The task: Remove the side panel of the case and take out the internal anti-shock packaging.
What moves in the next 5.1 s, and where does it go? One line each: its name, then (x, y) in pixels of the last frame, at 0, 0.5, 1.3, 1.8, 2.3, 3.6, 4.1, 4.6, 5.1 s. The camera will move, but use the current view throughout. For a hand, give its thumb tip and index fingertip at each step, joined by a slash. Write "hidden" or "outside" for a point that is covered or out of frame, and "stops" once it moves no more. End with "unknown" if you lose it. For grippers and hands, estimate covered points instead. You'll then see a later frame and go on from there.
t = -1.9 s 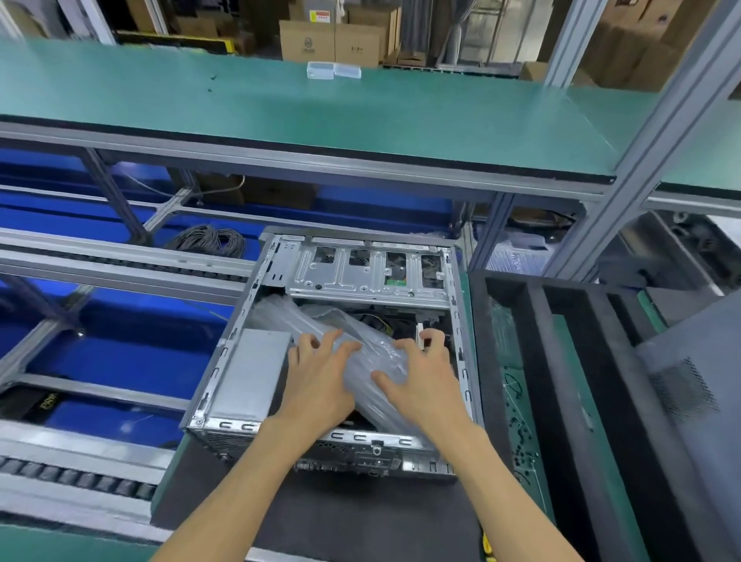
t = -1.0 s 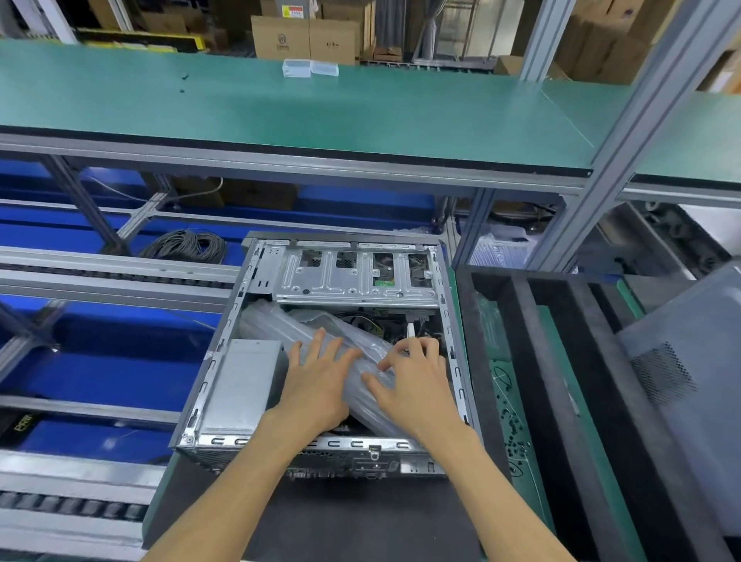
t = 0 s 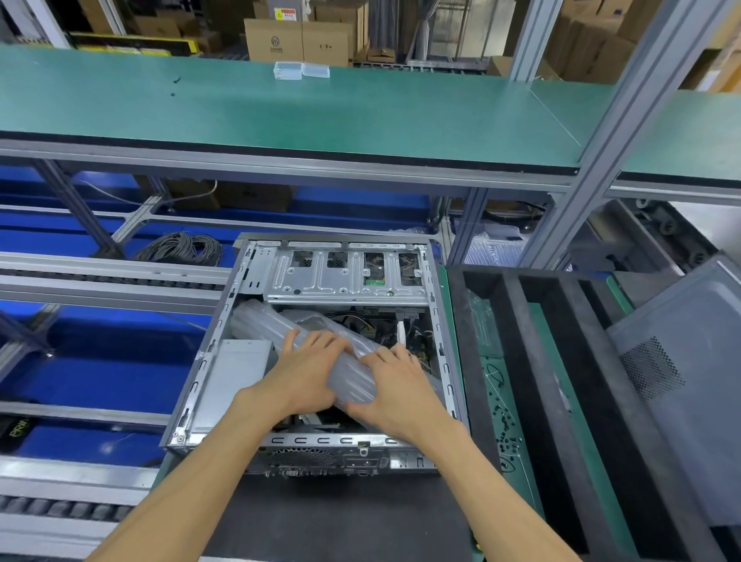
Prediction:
translucent inflatable air cushion: (328, 360) (327, 364) (326, 362) (327, 361) (327, 352) (342, 363) (365, 272) (385, 333) (386, 405)
left hand: (332, 391)/(353, 351) (346, 358)/(366, 333) (332, 408)/(373, 345) (358, 406)/(371, 357) (364, 387)/(381, 355) (361, 391)/(372, 370) (347, 309)/(361, 247) (360, 354)/(367, 290) (307, 397)/(363, 319)
right hand: (339, 400)/(358, 352) (339, 382)/(360, 352) (351, 404)/(376, 350) (359, 389)/(384, 324) (387, 402)/(388, 351) (464, 333)/(417, 334) (425, 338)/(400, 340) unknown

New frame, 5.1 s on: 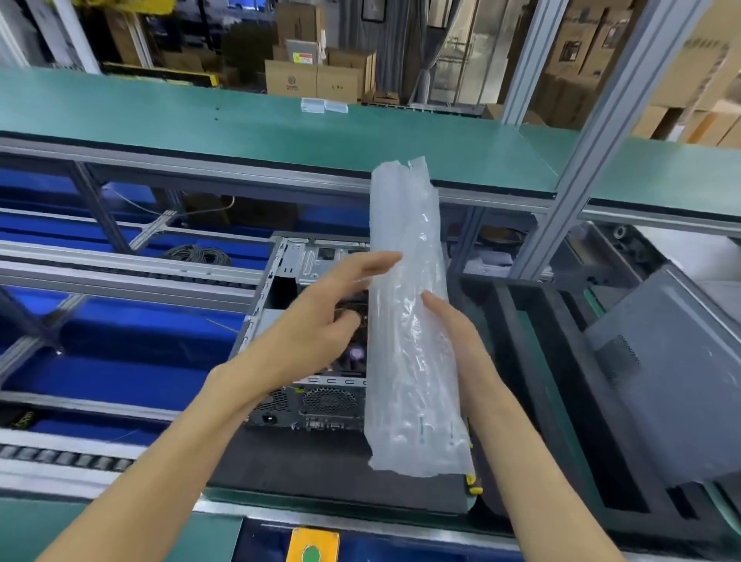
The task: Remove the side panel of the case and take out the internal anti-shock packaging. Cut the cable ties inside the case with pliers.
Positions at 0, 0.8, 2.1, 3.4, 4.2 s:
translucent inflatable air cushion: (410, 319) (179, 435) hidden hidden hidden
left hand: (356, 313)/(400, 253) (139, 511)/(163, 501) unknown
right hand: (416, 295)/(397, 301) (203, 456)/(191, 464) unknown

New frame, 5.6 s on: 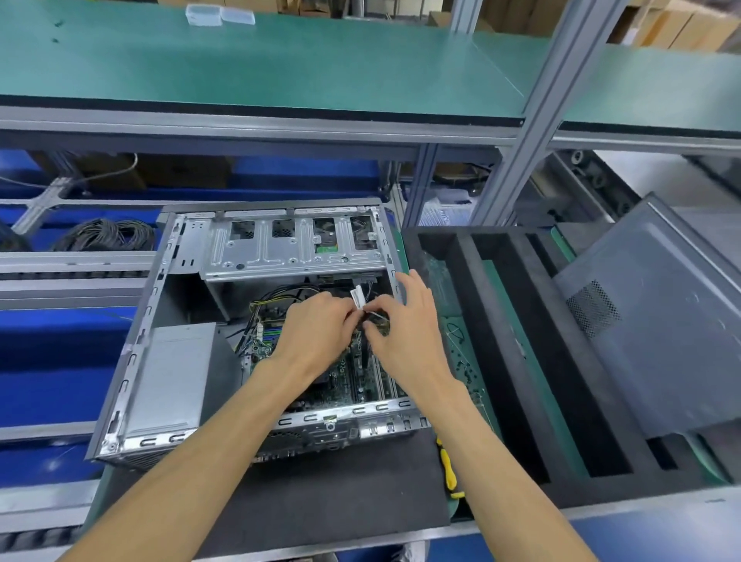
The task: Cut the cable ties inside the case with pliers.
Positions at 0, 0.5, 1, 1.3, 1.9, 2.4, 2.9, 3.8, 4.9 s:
gray-handled cutting pliers: outside outside outside outside outside outside outside (231, 437) (402, 366)
left hand: (359, 305)/(352, 314) (340, 313)/(344, 315) (217, 362)/(246, 340) outside outside outside outside (118, 489)/(166, 532) (358, 317)/(360, 311)
right hand: (371, 318)/(369, 309) (371, 315)/(370, 310) (261, 339)/(254, 319) (40, 549)/(25, 529) outside outside outside (226, 484)/(178, 456) (396, 348)/(383, 381)

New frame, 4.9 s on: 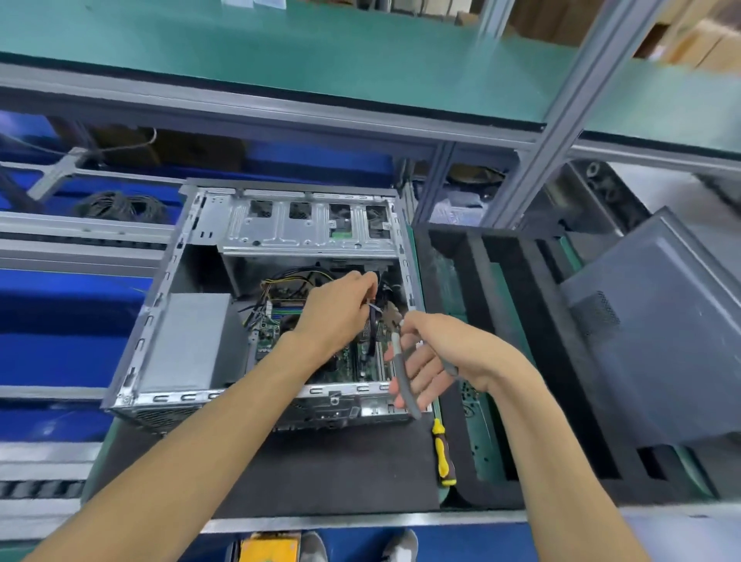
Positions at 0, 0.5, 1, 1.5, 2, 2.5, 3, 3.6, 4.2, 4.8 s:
gray-handled cutting pliers: (408, 351) (423, 332) (424, 326) (399, 337) (387, 332) (382, 327) (356, 301) (409, 279) (365, 454) outside
white cable tie: (375, 307) (380, 312) (385, 317) (358, 297) (358, 284) (354, 280) (358, 293) (364, 313) (253, 485) outside
left hand: (367, 302)/(369, 297) (384, 324)/(380, 301) (366, 320)/(364, 308) (346, 279)/(321, 306) (351, 263)/(327, 297) (341, 257)/(321, 293) (308, 232)/(289, 275) (358, 305)/(370, 321) (252, 440)/(256, 445) outside
right hand: (404, 333)/(388, 364) (418, 312)/(399, 339) (421, 306)/(400, 332) (396, 316)/(378, 346) (385, 314)/(373, 343) (374, 303)/(373, 337) (349, 284)/(338, 311) (376, 275)/(389, 298) (318, 388)/(350, 407) outside

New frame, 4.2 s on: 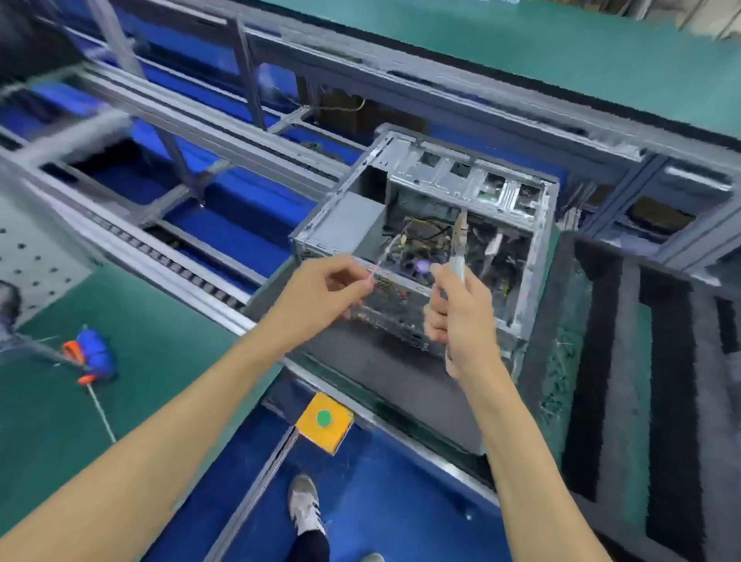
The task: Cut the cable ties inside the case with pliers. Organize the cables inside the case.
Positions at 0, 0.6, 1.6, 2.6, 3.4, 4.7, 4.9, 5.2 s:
gray-handled cutting pliers: (456, 272) (20, 417) outside (7, 510) hidden hidden hidden hidden
white cable tie: (381, 260) outside outside (3, 487) hidden hidden hidden hidden
black and yellow power cable bundle: (421, 224) (421, 224) (421, 224) (421, 224) (421, 224) (427, 203) (424, 200) (421, 199)
left hand: (370, 283)/(371, 288) (29, 430)/(23, 436) (11, 521)/(3, 511) (353, 263)/(355, 268) (491, 254)/(484, 261) (395, 205)/(403, 218) stops
right hand: (428, 267)/(447, 289) (84, 433)/(101, 412) (31, 479)/(58, 447) (398, 246)/(404, 240) (523, 233)/(523, 215) (392, 233)/(400, 238) (388, 234)/(399, 248) (394, 234)/(407, 242)

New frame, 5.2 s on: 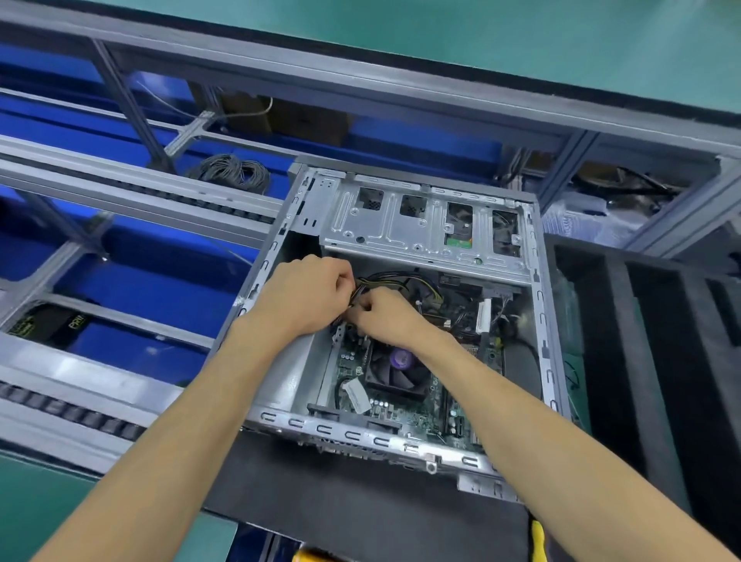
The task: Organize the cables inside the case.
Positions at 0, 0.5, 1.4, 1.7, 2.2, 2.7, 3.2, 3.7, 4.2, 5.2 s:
left hand: (339, 279)/(351, 288) (340, 281)/(347, 290) (354, 362)/(359, 366) (362, 382)/(361, 387) (372, 403)/(348, 405) (367, 399)/(351, 408) (373, 399)/(358, 406) (412, 395)/(372, 406) (410, 389)/(414, 388) (446, 314)/(454, 311)
right hand: (346, 312)/(368, 326) (355, 309)/(377, 324) (363, 304)/(371, 295) (363, 334)/(369, 309) (382, 310)/(387, 313) (372, 318)/(376, 310) (373, 318)/(376, 312) (371, 317)/(375, 313) (391, 275)/(387, 305) (497, 298)/(507, 292)

